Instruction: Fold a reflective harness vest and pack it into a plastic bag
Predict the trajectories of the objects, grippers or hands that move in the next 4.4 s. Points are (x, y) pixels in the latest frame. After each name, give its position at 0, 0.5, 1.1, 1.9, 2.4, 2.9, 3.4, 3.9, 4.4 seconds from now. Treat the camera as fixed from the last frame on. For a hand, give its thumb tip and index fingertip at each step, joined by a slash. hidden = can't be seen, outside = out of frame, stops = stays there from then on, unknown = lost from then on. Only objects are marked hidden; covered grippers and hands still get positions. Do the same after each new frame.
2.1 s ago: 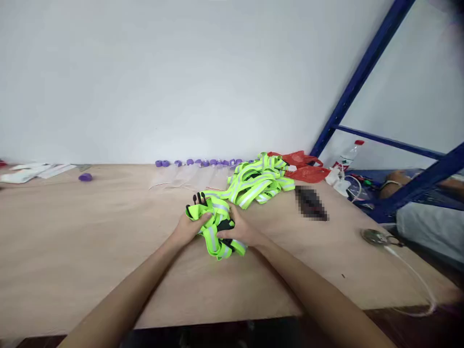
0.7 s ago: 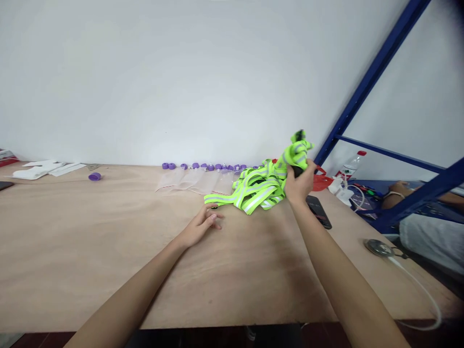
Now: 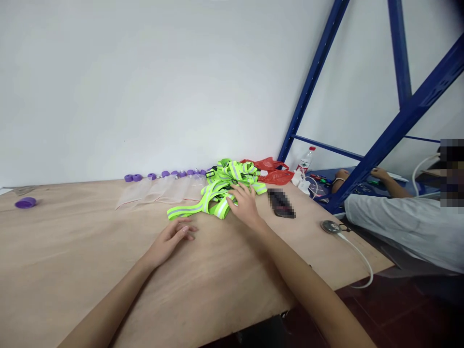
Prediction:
neon green reflective harness vest: (232, 172) (232, 172) (232, 172) (232, 172) (232, 172) (227, 172) (233, 158) (227, 115) (200, 222)
left hand: (188, 225)/(192, 221) (178, 219)/(180, 220) (178, 227)/(182, 220) (174, 223)/(178, 222) (177, 226)/(181, 223) (175, 222)/(180, 218) (178, 225)/(184, 217) (178, 217)/(178, 209) (173, 228)/(193, 235)
right hand: (228, 197)/(227, 195) (227, 204)/(222, 205) (227, 205)/(222, 207) (229, 205)/(226, 205) (231, 203)/(228, 204) (231, 181)/(237, 165) (238, 142)/(242, 141) (225, 67)/(228, 71) (196, 154)/(206, 154)

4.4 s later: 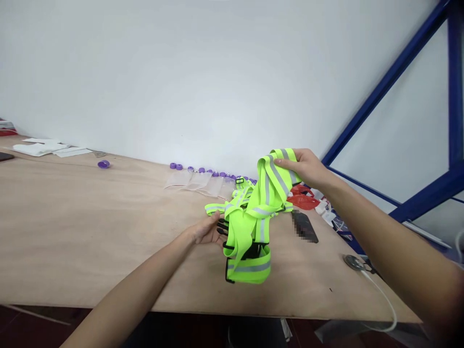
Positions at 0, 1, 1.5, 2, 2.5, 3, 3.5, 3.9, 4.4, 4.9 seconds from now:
neon green reflective harness vest: (257, 213) (243, 242) (243, 239) (249, 236) (251, 237) (253, 240) (248, 242) (250, 241) (250, 238) (246, 231)
left hand: (225, 213)/(234, 224) (232, 220)/(228, 217) (195, 184)/(218, 193) (218, 208)/(217, 204) (204, 189)/(215, 200) (233, 222)/(238, 215) (249, 274)/(248, 254) (254, 288)/(256, 259) (251, 289)/(264, 260) (247, 242)/(249, 244)
right hand: (271, 162)/(270, 164) (239, 231)/(238, 210) (255, 225)/(251, 209) (267, 212)/(260, 204) (259, 213)/(255, 207) (256, 214)/(254, 214) (251, 216)/(251, 213) stops

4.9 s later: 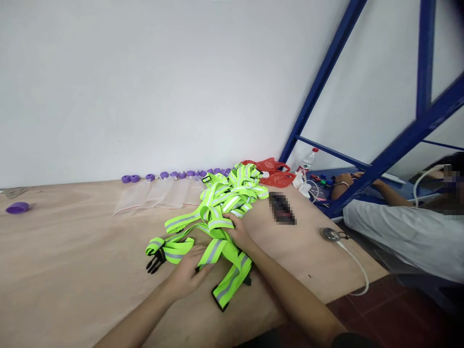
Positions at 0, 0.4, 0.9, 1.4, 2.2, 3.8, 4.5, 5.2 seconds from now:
neon green reflective harness vest: (212, 249) (212, 250) (208, 247) (210, 243) (196, 250) (191, 259) (199, 257) (192, 267)
left hand: (214, 263)/(219, 263) (202, 242)/(206, 260) (193, 235)/(203, 234) (196, 239)/(204, 232) (143, 246)/(138, 261) (154, 246)/(152, 229) (220, 302)/(221, 271) (244, 316)/(250, 290)
right hand: (221, 227)/(220, 219) (221, 229)/(219, 214) (218, 230)/(218, 213) (224, 223)/(223, 211) (269, 274)/(261, 247) (284, 258)/(276, 243) (297, 245)/(298, 228) (269, 254)/(266, 242)

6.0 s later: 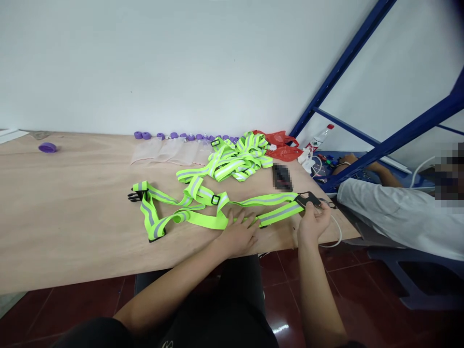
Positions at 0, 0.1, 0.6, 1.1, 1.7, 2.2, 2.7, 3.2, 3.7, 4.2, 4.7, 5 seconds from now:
neon green reflective harness vest: (210, 209) (213, 208) (207, 207) (209, 206) (213, 201) (237, 193) (249, 179) (278, 191) (280, 174) (273, 218) (268, 176) (252, 179)
left hand: (257, 237)/(261, 221) (257, 237)/(261, 221) (241, 228)/(246, 228) (191, 192)/(189, 191) (158, 188)/(169, 175) (123, 167)/(137, 145) (129, 125)/(137, 130) (115, 129)/(93, 118) (115, 84)/(91, 112) unknown
right hand: (309, 199)/(318, 201) (312, 197)/(320, 199) (263, 222)/(256, 218) (221, 200)/(218, 194) (271, 165)/(266, 165) (333, 130)/(329, 132) (417, 120)/(417, 97) (441, 111)/(450, 93) unknown

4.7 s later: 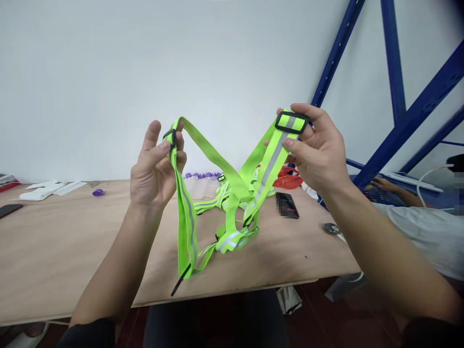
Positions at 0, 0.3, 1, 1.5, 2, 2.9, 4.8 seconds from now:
neon green reflective harness vest: (235, 195) (232, 200) (223, 199) (223, 198) (219, 193) (226, 196) (219, 219)
left hand: (178, 139)/(170, 126) (204, 153)/(201, 149) (238, 145)/(234, 159) (233, 140)/(226, 156) (201, 136)/(195, 150) (191, 144)/(193, 136) (51, 159)/(87, 136)
right hand: (281, 140)/(292, 110) (257, 141)/(263, 119) (244, 171)/(253, 151) (228, 225)/(228, 220) (249, 210)/(259, 210) (305, 209)/(313, 207) (311, 179)/(274, 175)

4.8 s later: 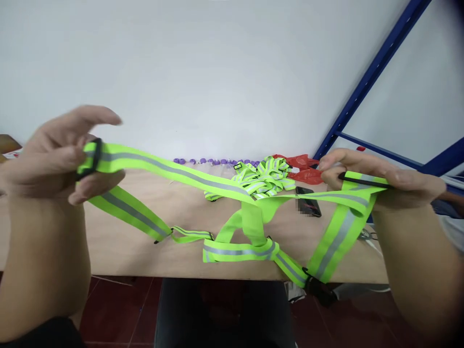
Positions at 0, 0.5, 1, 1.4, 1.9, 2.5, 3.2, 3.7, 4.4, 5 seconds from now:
neon green reflective harness vest: (254, 215) (240, 176) (232, 203) (226, 203) (225, 209) (225, 207) (225, 213) (227, 214) (228, 214) (233, 214)
right hand: (397, 178)/(320, 168) (384, 126)/(375, 122) (298, 162)/(292, 156) (249, 176)/(246, 170) (236, 230)/(231, 231) (243, 234)/(243, 243) (230, 260)/(219, 248) (234, 263)/(219, 255) (192, 283)/(185, 259) (300, 250)/(299, 246)

